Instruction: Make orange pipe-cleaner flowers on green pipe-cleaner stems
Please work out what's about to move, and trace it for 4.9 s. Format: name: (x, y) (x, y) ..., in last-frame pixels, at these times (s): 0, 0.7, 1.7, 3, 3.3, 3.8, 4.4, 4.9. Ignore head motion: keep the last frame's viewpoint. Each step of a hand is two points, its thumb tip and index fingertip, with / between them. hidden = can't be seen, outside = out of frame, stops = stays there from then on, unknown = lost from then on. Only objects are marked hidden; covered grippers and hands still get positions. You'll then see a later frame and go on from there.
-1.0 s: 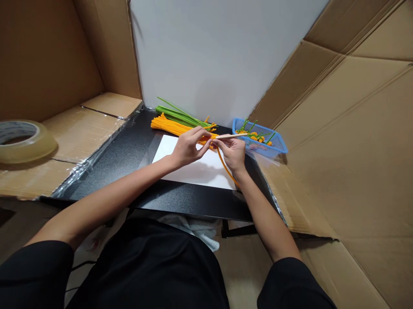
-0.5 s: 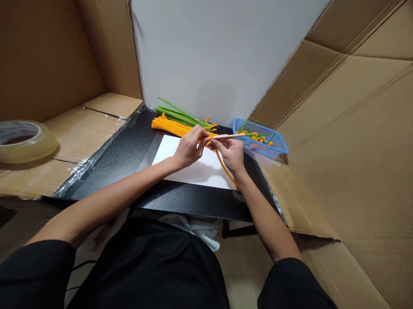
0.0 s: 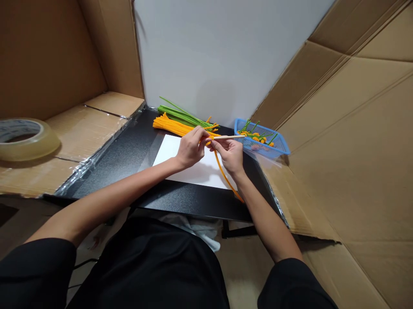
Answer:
orange pipe cleaner: (219, 162) (216, 144) (216, 146) (216, 146) (215, 144) stops
left hand: (210, 137)/(208, 140) (216, 134)/(210, 140) (212, 146)/(210, 151) (210, 145)/(209, 143) (208, 145)/(208, 149) (210, 145)/(208, 145) (210, 142)/(205, 138) (207, 143)/(209, 141)
right hand: (210, 141)/(209, 140) (215, 142)/(214, 136) (216, 147)/(215, 141) (215, 143)/(216, 141) (216, 147)/(215, 140) (215, 143)/(215, 141) stops

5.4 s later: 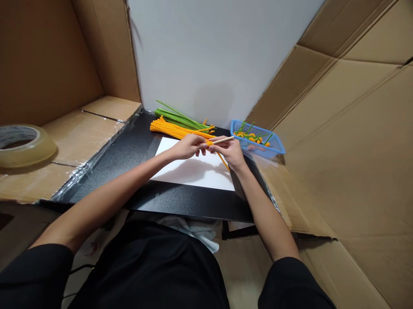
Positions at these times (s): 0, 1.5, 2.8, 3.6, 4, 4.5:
left hand: (213, 147)/(209, 153) (211, 147)/(210, 156) (210, 144)/(209, 156) (209, 151)/(209, 142) (210, 147)/(210, 150) (206, 143)/(206, 143)

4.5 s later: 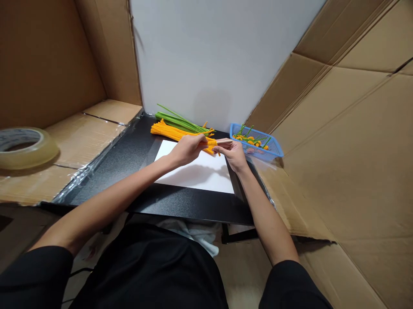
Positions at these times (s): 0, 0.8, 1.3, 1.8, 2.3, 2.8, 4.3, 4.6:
orange pipe cleaner: (210, 146) (208, 148) (211, 146) (209, 146) (210, 146) (209, 148) (189, 160) (188, 162)
wooden stick: (216, 143) (215, 146) (216, 144) (215, 144) (216, 145) (214, 147) (198, 160) (196, 163)
left hand: (205, 146)/(206, 146) (206, 151)/(206, 155) (206, 149)/(206, 147) (210, 150)/(209, 144) (209, 148)/(208, 150) (209, 148)/(207, 151) (180, 160)/(180, 161) (181, 162)/(180, 163)
right hand: (213, 148)/(213, 144) (212, 150)/(214, 146) (213, 149)/(215, 146) (215, 145)/(216, 147) (213, 147)/(215, 143) (212, 150)/(214, 146) (199, 162)/(199, 163) (196, 164)/(195, 162)

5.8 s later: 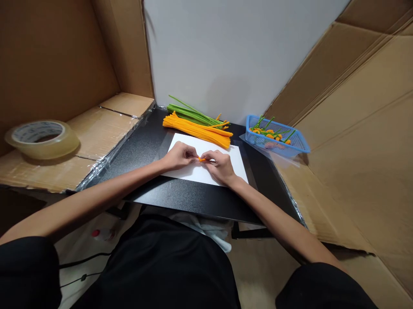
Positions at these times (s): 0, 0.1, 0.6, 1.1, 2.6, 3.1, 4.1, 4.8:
orange pipe cleaner: (201, 160) (200, 159) (203, 154) (197, 147) hidden (186, 147) stops
wooden stick: (206, 160) (205, 160) (210, 156) (208, 152) (287, 179) (292, 176) (301, 172) (301, 172)
green pipe cleaner: hidden hidden hidden hidden hidden hidden (190, 111) (183, 63)
left hand: (196, 159)/(197, 161) (196, 159)/(197, 161) (201, 155)/(198, 155) (200, 153)/(202, 141) (176, 140)/(173, 142) (181, 124)/(183, 126) (184, 115)/(186, 113) (166, 78)/(167, 91)
right hand: (203, 162)/(200, 160) (204, 162)/(200, 161) (204, 157)/(203, 153) (211, 151)/(207, 153) (295, 187)/(292, 199) (279, 154)/(280, 155) (199, 117)/(198, 118) (189, 110)/(191, 110)

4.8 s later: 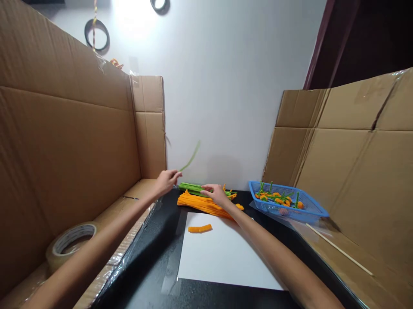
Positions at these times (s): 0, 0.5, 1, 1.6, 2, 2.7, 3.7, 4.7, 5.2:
orange pipe cleaner: (200, 229) (202, 228) (204, 226) (209, 223) (210, 223) (213, 225) (211, 222) (216, 220) (220, 218)
green pipe cleaner: (192, 160) (242, 208) (247, 208) (245, 211) (245, 211) (245, 214) (237, 217) (243, 213) (242, 209)
left hand: (181, 172)/(180, 178) (214, 223)/(212, 228) (211, 229)/(208, 221) (211, 225)/(209, 223) (211, 225)/(210, 223) (216, 228)/(213, 226) (212, 227)/(212, 220) (210, 227)/(210, 219) (212, 226)/(212, 224)
right hand: (199, 190)/(200, 188) (238, 201)/(230, 210) (221, 218)/(222, 219) (222, 219)/(223, 217) (222, 220)/(223, 219) (223, 218)/(224, 220) (222, 218)/(222, 218) (227, 214)/(227, 216) (229, 212)/(229, 215)

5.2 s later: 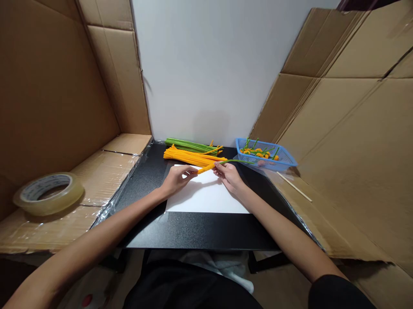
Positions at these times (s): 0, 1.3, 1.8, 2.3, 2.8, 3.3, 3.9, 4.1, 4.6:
orange pipe cleaner: (206, 168) (203, 168) (205, 165) (203, 167) (209, 172) (212, 173) (214, 171) (215, 170) (211, 169)
green pipe cleaner: (227, 160) (220, 166) (220, 166) (220, 164) (227, 171) (233, 174) (231, 174) (229, 173) (226, 171)
left hand: (198, 175)/(198, 173) (199, 173)/(192, 170) (199, 172)/(196, 169) (198, 173)/(191, 170) (202, 174)/(197, 174) (202, 173)/(200, 176) (193, 165)/(190, 169) (191, 163)/(188, 167) (197, 167)/(197, 166)
right hand: (215, 162)/(215, 165) (210, 166)/(213, 166) (211, 163)/(213, 165) (211, 165)/(211, 167) (203, 175)/(202, 170) (201, 177)/(201, 171) (205, 174)/(206, 169) (206, 172)/(207, 167) (206, 170)/(206, 167)

